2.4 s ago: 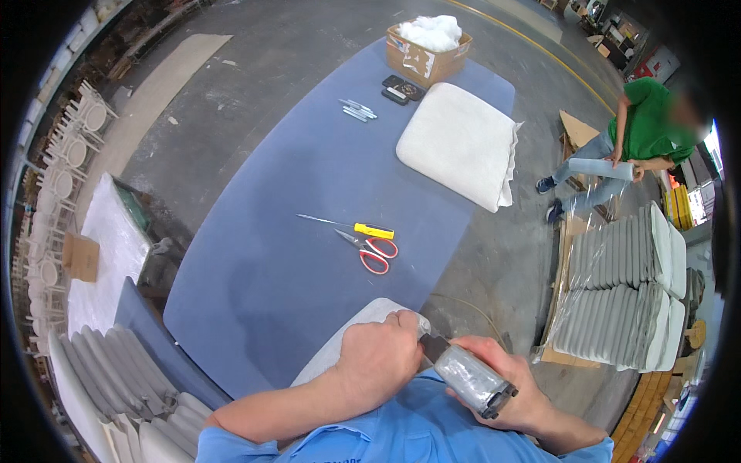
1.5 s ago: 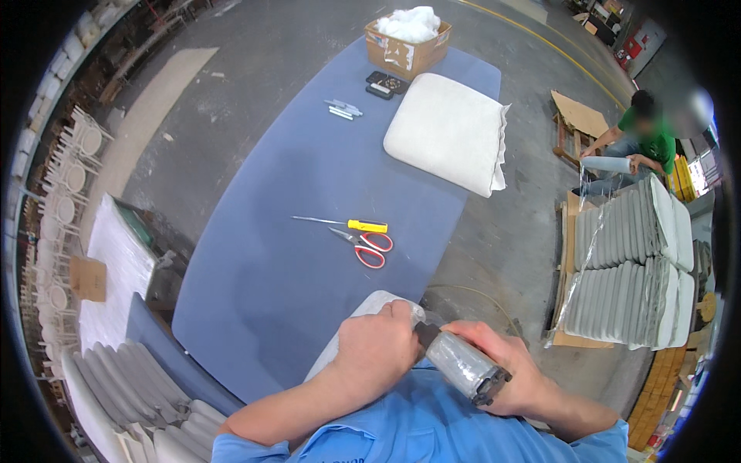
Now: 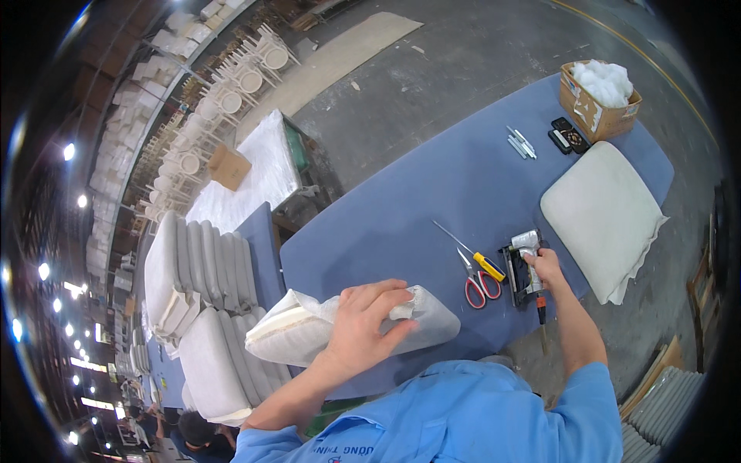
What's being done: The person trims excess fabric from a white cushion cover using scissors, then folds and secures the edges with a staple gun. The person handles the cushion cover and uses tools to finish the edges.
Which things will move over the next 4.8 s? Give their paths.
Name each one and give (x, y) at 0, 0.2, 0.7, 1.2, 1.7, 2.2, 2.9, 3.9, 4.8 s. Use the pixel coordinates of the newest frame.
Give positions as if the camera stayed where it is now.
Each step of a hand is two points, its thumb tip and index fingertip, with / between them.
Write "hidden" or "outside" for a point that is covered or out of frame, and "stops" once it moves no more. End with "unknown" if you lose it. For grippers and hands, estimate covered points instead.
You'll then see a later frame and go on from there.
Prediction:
white fabric-covered seat cushion: (336, 326) (331, 325) (331, 322) (330, 323) (328, 329) (350, 355) (352, 358) (362, 343) (363, 342)
yellow-handled screwdriver: (478, 257) (478, 257) (478, 257) (478, 257) (478, 257) (478, 257) (488, 243) (485, 420) (492, 413)
left hand: (410, 324)/(408, 292) (397, 310)/(403, 299) (395, 299)/(399, 296) (398, 304)/(399, 297) (396, 358)/(410, 332) (420, 347)/(453, 324) (429, 351)/(458, 327) (434, 334)/(459, 313) (434, 328)/(460, 309)
right hand: (524, 255)/(526, 255) (522, 255)/(531, 251) (519, 244)/(526, 232) (469, 264)/(467, 257) (411, 325)/(409, 338) (464, 324)/(456, 330) (489, 252)/(496, 244) (482, 434)/(503, 419) (498, 426)/(507, 417)

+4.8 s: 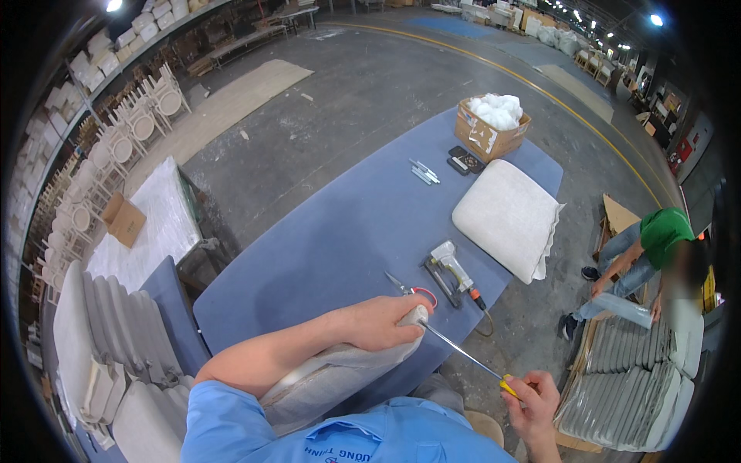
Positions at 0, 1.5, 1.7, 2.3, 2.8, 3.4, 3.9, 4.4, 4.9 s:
white fabric-covered seat cushion: (345, 373) (343, 378) (344, 376) (345, 379) (352, 390) (359, 400) (358, 419) (376, 386) (355, 396)
yellow-handled screwdriver: (501, 381) (483, 369) (479, 376) (488, 378) (465, 326) (483, 312) (413, 261) stops
left hand: (417, 331)/(430, 311) (415, 331)/(425, 308) (416, 330)/(427, 307) (420, 331)/(429, 310) (429, 339)/(434, 311) (437, 353)/(440, 325) (440, 365)/(451, 339) (440, 331)/(443, 315) (415, 324)/(420, 305)
right hand: (505, 395)/(512, 381) (479, 382)/(484, 368) (473, 387)/(481, 370) (481, 388)/(493, 372) (437, 334)/(445, 331) (459, 316)/(465, 323) (398, 270)/(395, 267) (408, 271)/(414, 265) (391, 238)/(391, 231)

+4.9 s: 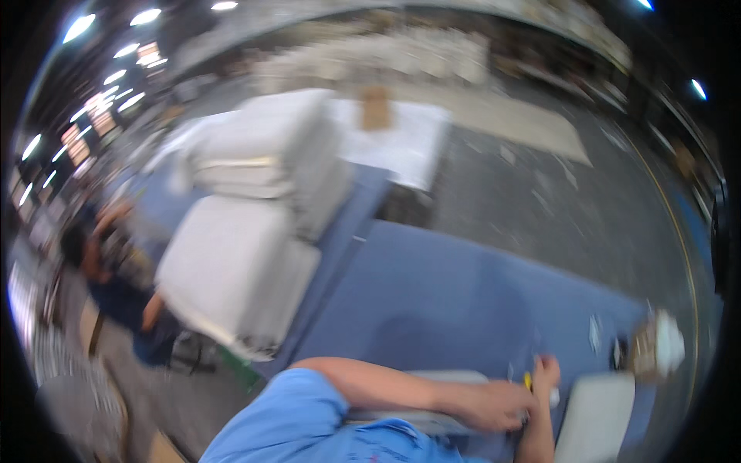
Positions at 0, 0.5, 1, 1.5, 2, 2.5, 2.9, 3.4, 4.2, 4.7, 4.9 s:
white fabric-covered seat cushion: (423, 414) (459, 375) (471, 360) (470, 355) (467, 393) (466, 410) (463, 415) (472, 409) (466, 407) (472, 394) (478, 391)
left hand: (515, 424)/(527, 417) (509, 419)/(521, 413) (516, 409)/(532, 400) (518, 407)/(531, 400) (523, 393)/(535, 391) (527, 386)/(534, 374) (476, 400)/(515, 374) (518, 382)/(518, 379) (537, 400)/(516, 425) (529, 395)/(512, 415) (525, 392)/(522, 403)
right hand: (543, 356)/(547, 353) (522, 362)/(521, 355) (512, 319)/(517, 316) (504, 310)/(507, 313) (553, 380)/(537, 386) (512, 406)/(501, 411) (503, 409)/(479, 419) (543, 404)/(484, 421) (498, 398)/(464, 427) (478, 400)/(465, 427) (475, 402)/(465, 425)

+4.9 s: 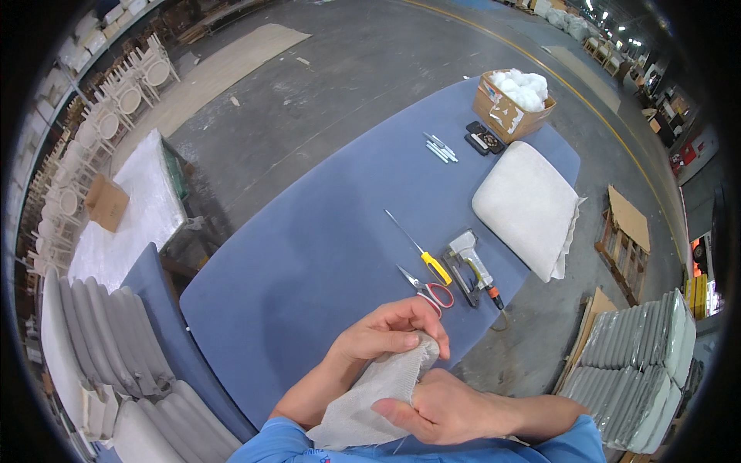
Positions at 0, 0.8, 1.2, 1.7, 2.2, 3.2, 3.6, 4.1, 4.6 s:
white fabric-covered seat cushion: (370, 396) (345, 400) (346, 400) (327, 401) (350, 402) (366, 402) (366, 408) (347, 395) (340, 387)
left hand: (419, 338)/(431, 342) (408, 338)/(413, 347) (408, 332)/(408, 344) (399, 326)/(401, 340) (397, 337)/(397, 345) (402, 358)/(408, 353) (403, 366)/(401, 367) (386, 356)/(401, 348) (361, 338)/(364, 327)
right hand: (380, 413)/(407, 419) (344, 387)/(373, 411) (349, 395)/(377, 415) (326, 373)/(360, 401) (359, 391)/(372, 413) (385, 406)/(378, 411) (382, 420)/(363, 407) (361, 420)/(334, 397) (346, 424)/(320, 397)

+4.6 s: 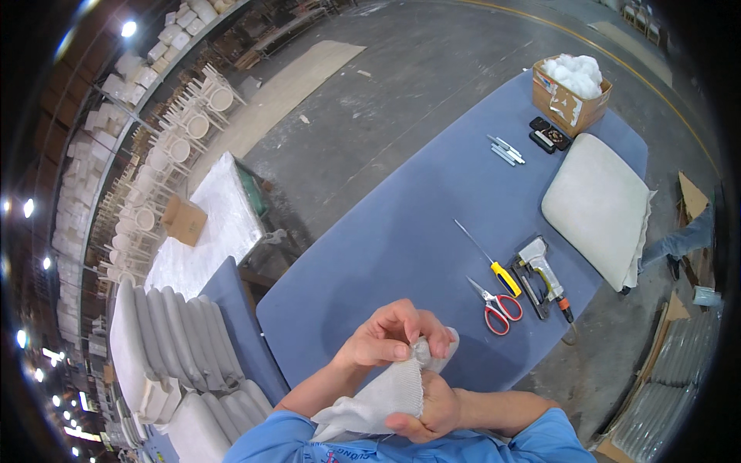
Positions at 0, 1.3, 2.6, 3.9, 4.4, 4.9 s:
white fabric-covered seat cushion: (380, 396) (376, 407) (390, 396) (404, 423) (402, 434) (441, 419)
left hand: (405, 352)/(409, 341) (406, 365)/(409, 365) (425, 358)/(433, 354) (461, 367)/(469, 344) (469, 364)/(475, 344) (478, 389)/(486, 376)
right hand: (381, 431)/(363, 403) (387, 432)/(368, 410) (402, 432)/(369, 400) (447, 399)/(442, 405) (454, 382)/(454, 399) (470, 413)/(471, 426)

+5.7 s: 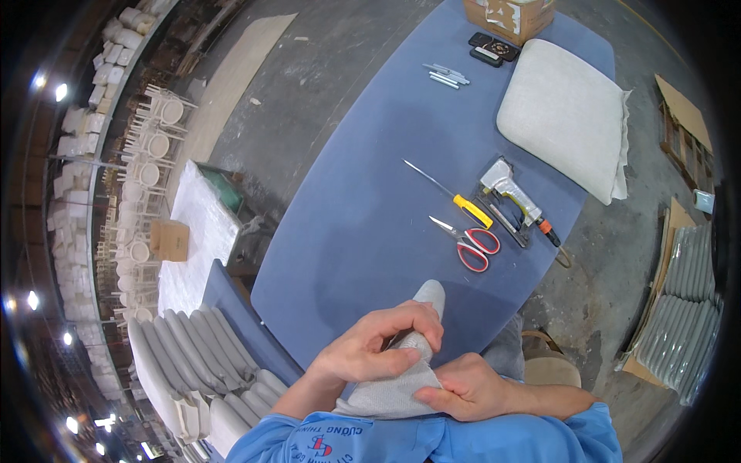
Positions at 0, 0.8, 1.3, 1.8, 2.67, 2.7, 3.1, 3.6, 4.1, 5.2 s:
white fabric-covered seat cushion: (396, 388) (396, 400) (391, 403) (388, 403) (408, 368) (408, 368) (419, 347) (437, 332) (438, 339) (371, 377)
left hand: (413, 360)/(431, 343) (414, 383)/(419, 379) (410, 389)/(416, 383) (423, 384)/(422, 381) (435, 373)/(450, 351) (436, 372)/(451, 348) (443, 358)/(447, 308) (470, 368)/(467, 323) (457, 357)/(449, 310) (397, 311)/(422, 299)
right hand: (418, 399)/(428, 400) (417, 411)/(438, 409) (409, 417)/(436, 411) (418, 409)/(431, 403) (420, 386)/(427, 379) (419, 384)/(426, 377) (423, 374)/(430, 370) (446, 379)/(450, 375) (436, 368)/(439, 366) (398, 356)/(413, 354)

